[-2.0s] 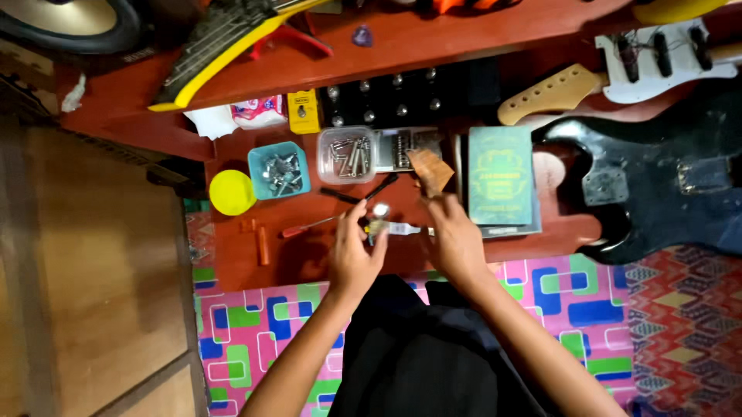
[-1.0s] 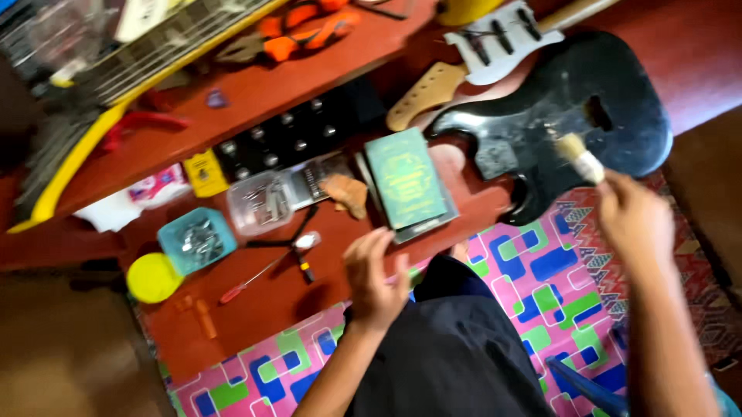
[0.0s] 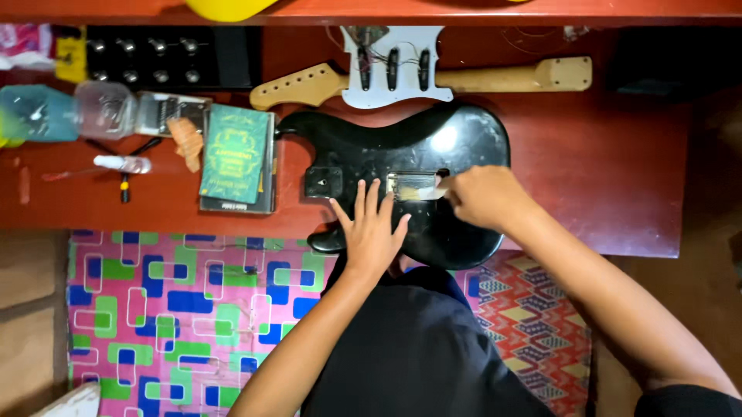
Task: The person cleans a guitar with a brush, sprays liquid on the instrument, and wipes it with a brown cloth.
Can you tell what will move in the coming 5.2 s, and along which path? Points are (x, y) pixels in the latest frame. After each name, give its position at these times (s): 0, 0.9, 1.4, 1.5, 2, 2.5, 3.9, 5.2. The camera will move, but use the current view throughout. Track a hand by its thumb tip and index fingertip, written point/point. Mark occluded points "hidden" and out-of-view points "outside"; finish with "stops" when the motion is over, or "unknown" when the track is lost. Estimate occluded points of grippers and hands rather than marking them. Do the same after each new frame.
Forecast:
small paintbrush with white handle: (431, 192) (450, 188) (439, 183) (434, 184) (444, 187) (422, 165) (380, 178) (433, 180)
left hand: (408, 216)/(391, 194) (399, 213)/(392, 192) (397, 209)/(394, 192) (392, 210)/(394, 191) (387, 205)/(392, 186) (390, 208)/(394, 192) (390, 216)/(385, 192) (396, 215)/(394, 194)
right hand: (453, 196)/(459, 195) (467, 199)/(458, 191) (459, 201)/(453, 192) (455, 199)/(448, 191) (462, 202)/(459, 197) (449, 188)/(456, 188) (385, 175)/(394, 167) (447, 186)/(453, 186)

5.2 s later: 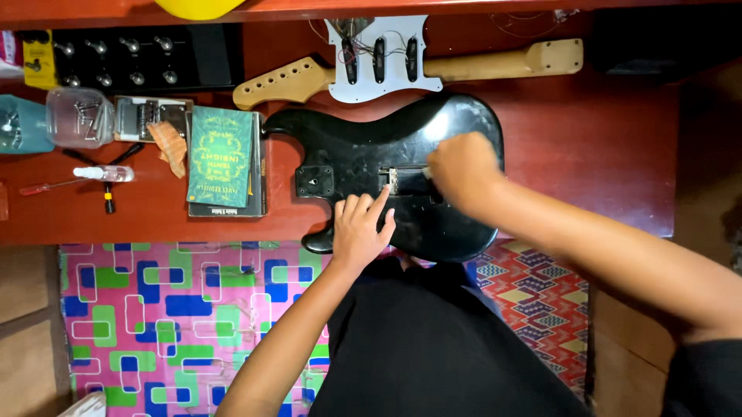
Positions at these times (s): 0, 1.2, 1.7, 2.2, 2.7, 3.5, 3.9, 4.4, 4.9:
small paintbrush with white handle: (428, 173) (432, 174) (442, 184) (434, 189) (428, 173) (388, 167) (387, 184) (415, 170) (418, 174)
right hand: (441, 177)/(448, 177) (447, 170)/(450, 171) (447, 168)/(453, 168) (456, 179)/(455, 178) (442, 187)/(451, 192) (394, 163)/(404, 155) (407, 177)/(414, 179) (430, 167)/(432, 169) (439, 182)/(449, 179)

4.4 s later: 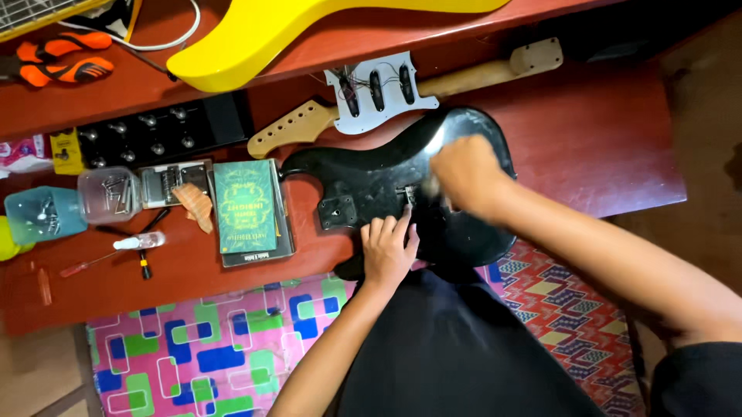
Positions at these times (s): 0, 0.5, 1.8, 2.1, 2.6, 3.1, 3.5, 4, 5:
small paintbrush with white handle: (432, 185) (437, 188) (407, 186) (442, 184) (444, 211) (447, 219) (444, 224) (446, 194) (434, 188)
left hand: (411, 229)/(409, 214) (415, 227)/(409, 207) (414, 224)/(408, 212) (414, 225)/(408, 209) (420, 214)/(409, 193) (433, 213)/(435, 200) (420, 212)/(425, 211) (407, 220)/(401, 200) (406, 223)/(406, 206)
right hand: (446, 180)/(448, 181) (458, 192)/(467, 188) (421, 178)/(428, 180) (454, 190)/(460, 185) (461, 216)/(453, 211) (463, 225)/(452, 220) (462, 224)/(455, 224) (456, 175)/(459, 181) (450, 179)/(458, 177)

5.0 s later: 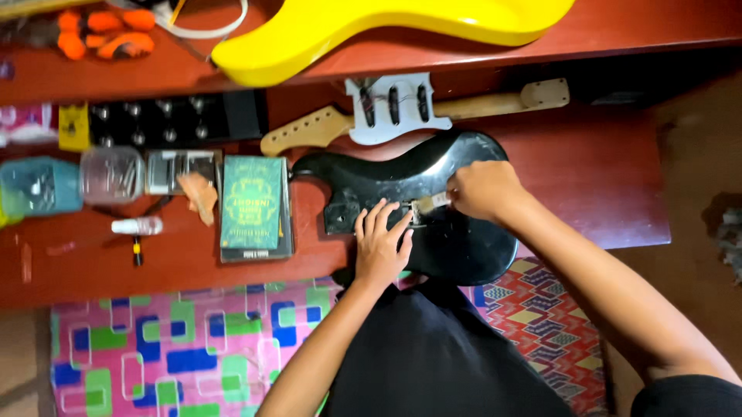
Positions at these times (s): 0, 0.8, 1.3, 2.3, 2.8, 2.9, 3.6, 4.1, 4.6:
small paintbrush with white handle: (441, 199) (413, 220) (398, 196) (410, 204) (447, 202) (454, 206) (455, 205) (455, 215) (456, 219)
right hand: (458, 193)/(465, 191) (420, 185)/(423, 187) (410, 188)/(419, 189) (396, 178)/(397, 178) (463, 200)/(470, 197) (465, 186)/(471, 188) (454, 209)/(459, 197) (452, 200)/(444, 199) (442, 199)/(433, 191)

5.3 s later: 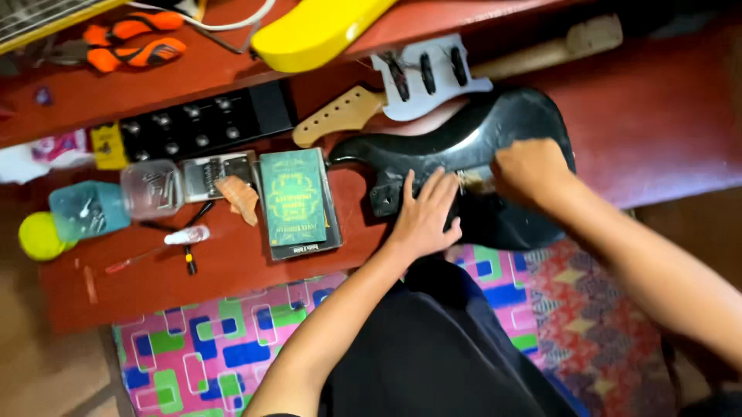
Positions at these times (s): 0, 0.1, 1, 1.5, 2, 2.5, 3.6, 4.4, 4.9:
small paintbrush with white handle: (485, 176) (494, 162) (469, 178) (453, 182) (504, 162) (491, 190) (225, 238) stops
brown checked cloth: (239, 197) (239, 197) (239, 197) (239, 197) (239, 197) (239, 197) (248, 201) (479, 216) (524, 165)
small clear spray bottle: (189, 235) (189, 235) (189, 235) (189, 235) (189, 235) (189, 235) (184, 282) (455, 215) (473, 188)
left hand: (454, 225)/(456, 185) (456, 227)/(460, 184) (456, 228)/(463, 200) (457, 227)/(465, 198) (456, 230)/(462, 194) (220, 279)/(195, 267) (173, 287)/(159, 259) (458, 227)/(447, 197) (487, 191)/(480, 168)
right hand: (497, 170)/(515, 174) (506, 166)/(525, 166) (493, 170)/(499, 168) (458, 149)/(460, 149) (526, 168)/(531, 166) (512, 203)/(506, 196) (242, 222)/(240, 204) (451, 225)/(445, 206) (540, 141)/(521, 138)

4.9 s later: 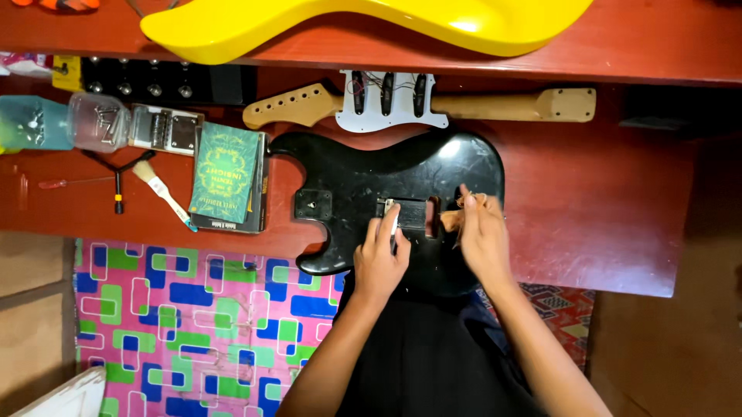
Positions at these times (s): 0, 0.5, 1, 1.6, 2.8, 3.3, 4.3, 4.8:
brown checked cloth: (457, 215) (462, 223) (484, 214) (473, 231) (516, 239) (506, 237) (443, 251) (428, 252)
small clear spray bottle: (393, 222) (403, 220) (428, 223) (415, 253) (420, 218) (429, 215) (385, 256) (396, 257)
left hand: (399, 231)/(399, 208) (411, 225)/(411, 207) (433, 228)/(435, 207) (426, 256)/(411, 235) (423, 212)/(428, 212) (433, 217)/(433, 212) (395, 260)/(381, 241) (403, 261)/(395, 241)
right hand: (472, 199)/(461, 188) (475, 218)/(482, 206) (487, 213)/(497, 216) (499, 220)/(477, 223) (548, 221)/(525, 231) (537, 222)/(514, 223) (448, 248)/(443, 226) (402, 254)/(402, 244)

